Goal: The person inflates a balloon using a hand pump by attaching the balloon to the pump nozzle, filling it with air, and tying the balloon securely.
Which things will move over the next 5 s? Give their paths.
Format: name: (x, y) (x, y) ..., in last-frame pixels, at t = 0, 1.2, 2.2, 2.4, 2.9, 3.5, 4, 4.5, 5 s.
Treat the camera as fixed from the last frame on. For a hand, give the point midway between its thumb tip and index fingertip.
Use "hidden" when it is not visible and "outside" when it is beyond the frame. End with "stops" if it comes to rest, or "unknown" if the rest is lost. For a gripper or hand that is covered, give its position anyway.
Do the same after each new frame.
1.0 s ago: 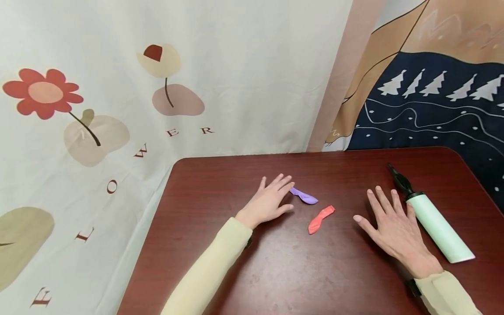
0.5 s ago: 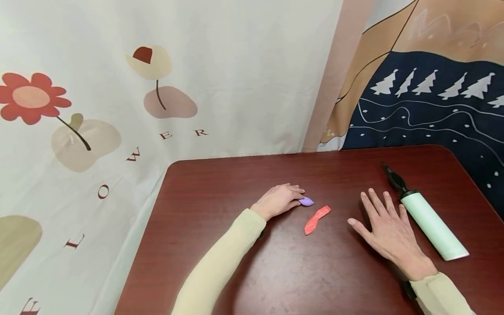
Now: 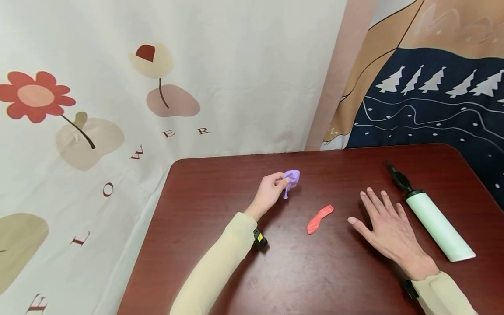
purple balloon: (291, 179) (261, 182) (264, 178) (264, 178) (263, 177) (267, 178) (273, 178) stops
mint green hand pump with black nozzle: (431, 216) (421, 208) (384, 217) (367, 222) (336, 236) (326, 233) (323, 230) (321, 226) (318, 225)
left hand: (285, 180) (254, 179) (256, 175) (255, 175) (255, 174) (258, 175) (264, 175) (273, 171) (280, 177)
right hand: (350, 207) (418, 202) (373, 210) (354, 216) (321, 235) (312, 234) (310, 229) (307, 225) (305, 223)

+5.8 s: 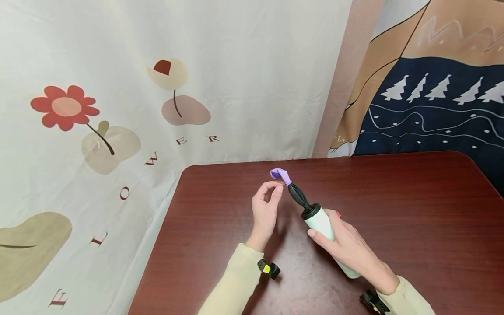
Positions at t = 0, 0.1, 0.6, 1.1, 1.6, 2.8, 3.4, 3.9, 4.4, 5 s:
purple balloon: (280, 173) (279, 174) (275, 177) (272, 178) (270, 180) (254, 176) (250, 171) (243, 163) (229, 160) (228, 166)
mint green hand pump with black nozzle: (320, 226) (320, 226) (318, 226) (317, 227) (316, 227) (300, 225) (298, 225) (292, 223) (301, 233) (301, 233)
left hand: (276, 186) (275, 185) (283, 186) (276, 182) (278, 183) (262, 182) (255, 179) (253, 179) (235, 171) (229, 170)
right hand: (308, 222) (308, 222) (305, 225) (304, 227) (302, 227) (293, 228) (296, 238) (290, 236) (304, 246) (305, 249)

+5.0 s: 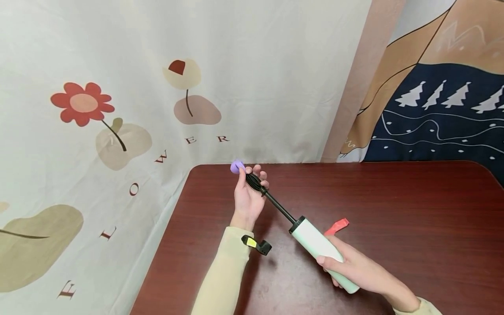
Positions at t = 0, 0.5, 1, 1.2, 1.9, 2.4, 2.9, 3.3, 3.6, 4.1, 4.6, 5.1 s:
purple balloon: (237, 167) (253, 166) (248, 162) (241, 161) (250, 161) (258, 162) (246, 162) (246, 165) (256, 167) (221, 163) (254, 172) (231, 164)
mint green hand pump with black nozzle: (309, 237) (307, 234) (307, 235) (311, 241) (304, 229) (307, 235) (307, 237) (307, 238) (303, 228) (315, 241) (306, 228) (316, 241)
left hand: (237, 170) (261, 180) (254, 174) (249, 172) (256, 175) (262, 178) (253, 176) (254, 179) (262, 184) (233, 173) (263, 189) (242, 177)
right hand: (312, 254) (309, 251) (308, 251) (314, 257) (304, 244) (305, 247) (310, 250) (308, 252) (300, 237) (318, 257) (306, 242) (320, 260)

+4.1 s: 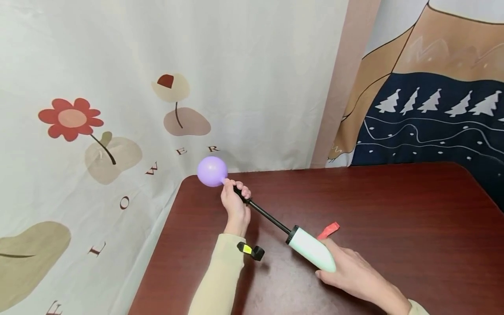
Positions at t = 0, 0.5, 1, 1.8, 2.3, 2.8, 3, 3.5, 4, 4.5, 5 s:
purple balloon: (212, 171) (244, 179) (222, 173) (239, 170) (236, 172) (244, 169) (227, 161) (236, 167) (243, 166) (233, 164) (246, 170)
mint green hand pump with black nozzle: (306, 245) (296, 233) (307, 245) (301, 236) (301, 245) (296, 233) (301, 238) (297, 237) (292, 231) (305, 246) (292, 231)
left hand: (224, 182) (254, 195) (232, 185) (250, 187) (246, 190) (253, 188) (238, 178) (248, 186) (252, 186) (246, 183) (257, 191)
right hand: (309, 261) (297, 246) (311, 263) (302, 252) (303, 260) (296, 249) (304, 256) (297, 253) (291, 247) (306, 262) (291, 246)

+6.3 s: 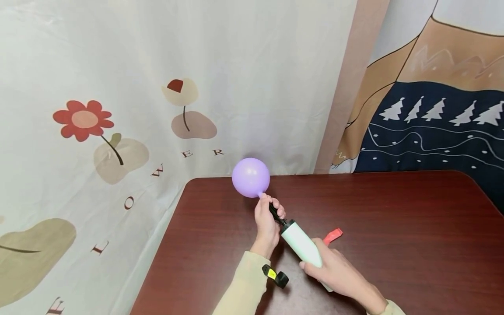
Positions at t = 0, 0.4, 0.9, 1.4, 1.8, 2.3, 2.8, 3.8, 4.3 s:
purple balloon: (250, 178) (226, 165) (249, 174) (248, 178) (234, 169) (254, 177) (232, 173) (248, 177) (235, 175)
mint green hand pump with black nozzle: (298, 242) (305, 248) (302, 245) (297, 244) (304, 251) (300, 244) (305, 248) (302, 242) (312, 253)
left hand: (261, 199) (239, 184) (258, 197) (256, 197) (243, 188) (265, 201) (246, 191) (259, 198) (248, 193)
right hand: (296, 256) (307, 265) (300, 260) (296, 258) (306, 269) (297, 257) (306, 263) (300, 257) (314, 269)

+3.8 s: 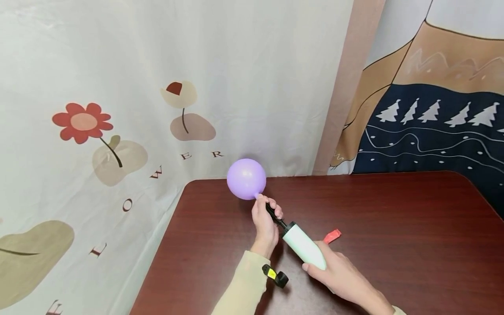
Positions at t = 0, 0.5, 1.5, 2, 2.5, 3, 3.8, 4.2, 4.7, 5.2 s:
purple balloon: (247, 179) (233, 176) (231, 171) (257, 178) (234, 170) (248, 175) (240, 171) (258, 180) (235, 171) (247, 177)
mint green hand pump with black nozzle: (301, 243) (311, 254) (306, 252) (301, 245) (305, 247) (302, 245) (310, 253) (301, 245) (302, 246) (305, 250)
left hand: (258, 199) (246, 194) (245, 191) (265, 203) (248, 190) (259, 198) (249, 192) (264, 203) (250, 193) (260, 198)
right hand: (299, 258) (312, 269) (308, 267) (299, 257) (306, 260) (299, 256) (312, 267) (299, 257) (303, 258) (304, 262)

